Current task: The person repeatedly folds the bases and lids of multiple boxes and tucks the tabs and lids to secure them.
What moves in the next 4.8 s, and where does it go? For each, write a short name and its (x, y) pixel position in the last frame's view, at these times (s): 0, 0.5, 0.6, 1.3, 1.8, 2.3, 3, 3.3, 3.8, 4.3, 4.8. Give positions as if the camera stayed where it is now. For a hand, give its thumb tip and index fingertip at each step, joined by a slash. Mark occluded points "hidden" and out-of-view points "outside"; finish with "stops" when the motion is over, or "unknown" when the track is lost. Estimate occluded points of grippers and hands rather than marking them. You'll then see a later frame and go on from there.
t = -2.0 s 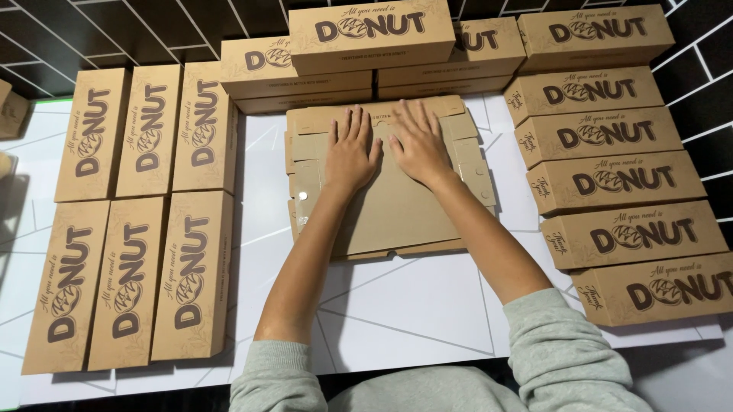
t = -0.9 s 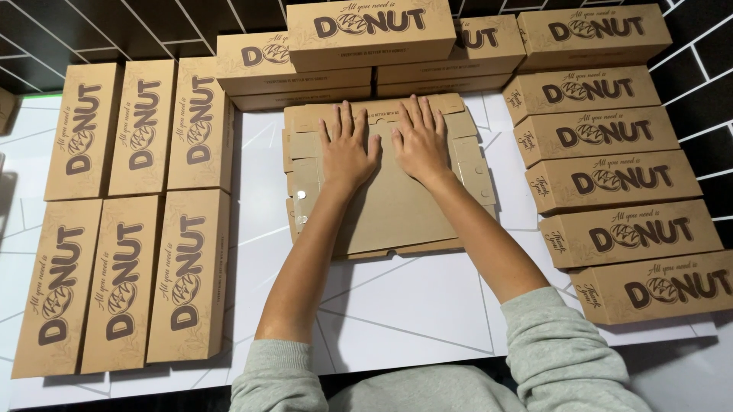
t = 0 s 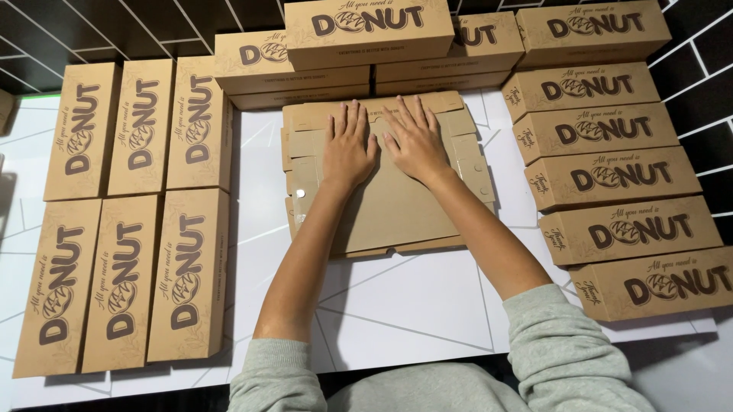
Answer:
left hand: (375, 137)/(365, 108) (356, 154)/(348, 108) (370, 156)/(374, 124) (420, 156)/(419, 112) (423, 138)/(424, 96) (428, 135)/(426, 108) (429, 134)/(421, 107) (355, 143)/(329, 119) (323, 161)/(312, 144) (335, 152)/(319, 132) (363, 171)/(329, 151)
right hand: (384, 135)/(383, 110) (453, 120)/(472, 96) (454, 126)/(465, 115) (448, 125)/(449, 110) (435, 135)/(434, 124) (439, 132)/(435, 118) (438, 128)/(433, 112) (436, 124)/(436, 110) (338, 130)/(331, 110) (329, 143)/(318, 123) (334, 142)/(323, 127)

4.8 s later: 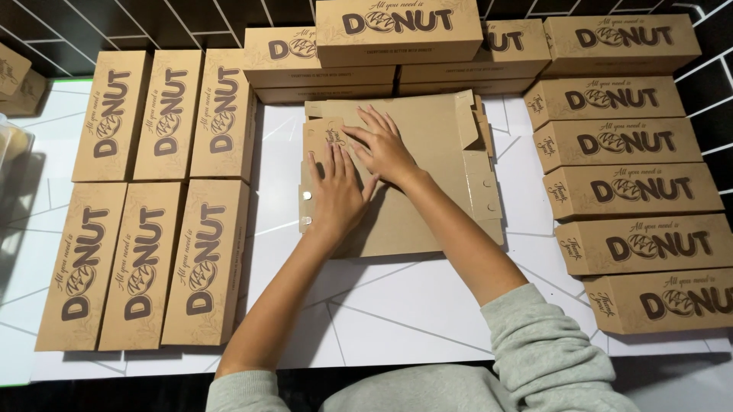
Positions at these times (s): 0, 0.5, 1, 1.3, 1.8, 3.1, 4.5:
left hand: (380, 176)/(346, 153) (446, 218)/(440, 178) (451, 208)/(451, 176) (463, 218)/(458, 183) (446, 217)/(443, 188) (394, 225)/(358, 183) (338, 247)/(336, 242)
right hand: (351, 145)/(342, 129) (484, 186)/(491, 169) (493, 210)/(478, 206) (462, 212)/(466, 187) (465, 203)/(462, 189) (470, 209)/(468, 197) (497, 234)/(500, 225)

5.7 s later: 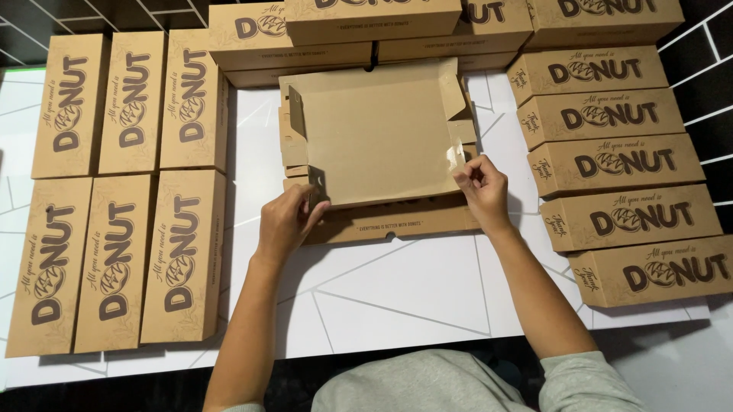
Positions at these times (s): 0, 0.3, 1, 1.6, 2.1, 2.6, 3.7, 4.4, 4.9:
left hand: (327, 204)/(312, 195) (318, 199)/(310, 197) (452, 188)/(453, 172) (449, 188)/(459, 168) (448, 188)/(456, 167) (292, 183)/(290, 186) (288, 180)/(294, 184) (306, 185)/(299, 183) (287, 142)/(284, 143)
right hand: (454, 169)/(467, 177) (445, 183)/(456, 176) (469, 168)/(464, 150) (476, 165)/(475, 158) (463, 173)/(469, 162) (347, 199)/(337, 185) (313, 196)/(298, 176) (313, 199)/(298, 175) (474, 139)/(477, 137)

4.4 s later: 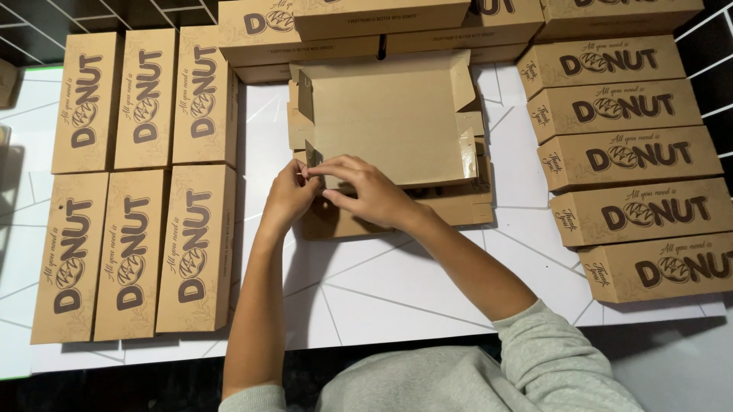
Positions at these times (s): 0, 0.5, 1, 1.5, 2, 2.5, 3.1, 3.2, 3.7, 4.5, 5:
brown cardboard donut box blank: (386, 124) (388, 126) (389, 131) (390, 139) (395, 132) (396, 128) (397, 127) (398, 129) (397, 137) (377, 109) (362, 114)
left hand: (317, 181)/(309, 180) (298, 138)/(295, 139) (316, 129)/(319, 143) (311, 134)/(302, 128) (313, 126)/(305, 103) (307, 115)/(312, 111) (314, 107)/(315, 106) (312, 107)/(317, 107) (327, 102)/(311, 98) (303, 120)/(304, 123) (406, 151)/(413, 129)
right hand: (325, 195)/(310, 171) (487, 134)/(490, 132) (472, 109)/(459, 131) (464, 118)/(470, 110) (461, 103)/(467, 97) (470, 97)/(469, 87) (461, 96)/(465, 94) (462, 91)/(468, 94) (445, 103)/(470, 111) (452, 111)/(457, 106) (432, 125)/(456, 114)

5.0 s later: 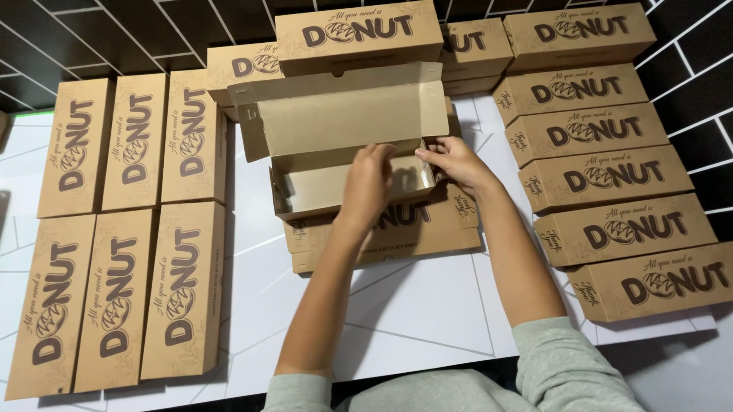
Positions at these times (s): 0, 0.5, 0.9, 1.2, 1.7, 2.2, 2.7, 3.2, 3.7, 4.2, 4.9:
brown cardboard donut box blank: (346, 143) (342, 151) (343, 153) (341, 152) (341, 152) (343, 150) (340, 149) (351, 148) (369, 145) (392, 140) (406, 137)
left hand: (388, 176)/(394, 155) (424, 169)/(417, 166) (415, 174)/(414, 164) (414, 175)/(414, 163) (416, 174)/(416, 163) (418, 171)/(416, 161) (420, 173)/(418, 162) (423, 174)/(420, 169) (297, 165)/(283, 190) (328, 170)/(315, 176) (325, 177)/(324, 178)
right hand: (411, 151)/(434, 140) (417, 159)/(418, 154) (425, 162)/(427, 152) (426, 161)/(427, 151) (424, 158)/(424, 147) (422, 160)/(427, 146) (417, 152)/(421, 144) (415, 162)/(424, 172) (444, 157)/(452, 165) (354, 181)/(340, 169) (353, 181)/(328, 160)

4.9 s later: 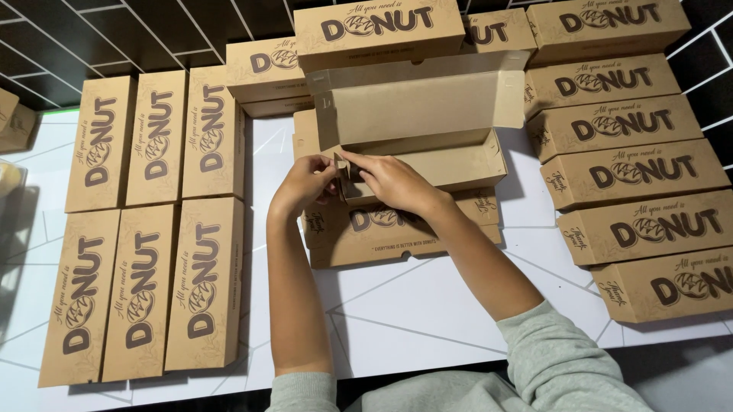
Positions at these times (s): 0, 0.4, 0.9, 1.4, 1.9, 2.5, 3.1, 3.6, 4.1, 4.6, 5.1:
brown cardboard donut box blank: (419, 130) (420, 129) (419, 131) (403, 125) (353, 136) (335, 154) (334, 155) (336, 152) (352, 152) (399, 148) (452, 156)
left hand: (338, 170)/(336, 172) (337, 168)/(337, 170) (346, 166)/(337, 162) (315, 127)/(294, 134) (405, 139)/(390, 128) (411, 149)/(402, 150) (414, 151)/(408, 148) (412, 154)/(414, 140) (365, 146)/(372, 114) (297, 140)/(308, 134) (367, 153)/(366, 148)
right hand: (367, 174)/(342, 154) (365, 172)/(342, 155) (369, 178)/(345, 156) (498, 90)/(514, 70) (443, 120)/(433, 103) (435, 138)/(435, 135) (426, 151)/(422, 139) (418, 151)/(420, 143) (445, 132)/(457, 127) (504, 97)/(499, 91) (387, 149)/(396, 171)

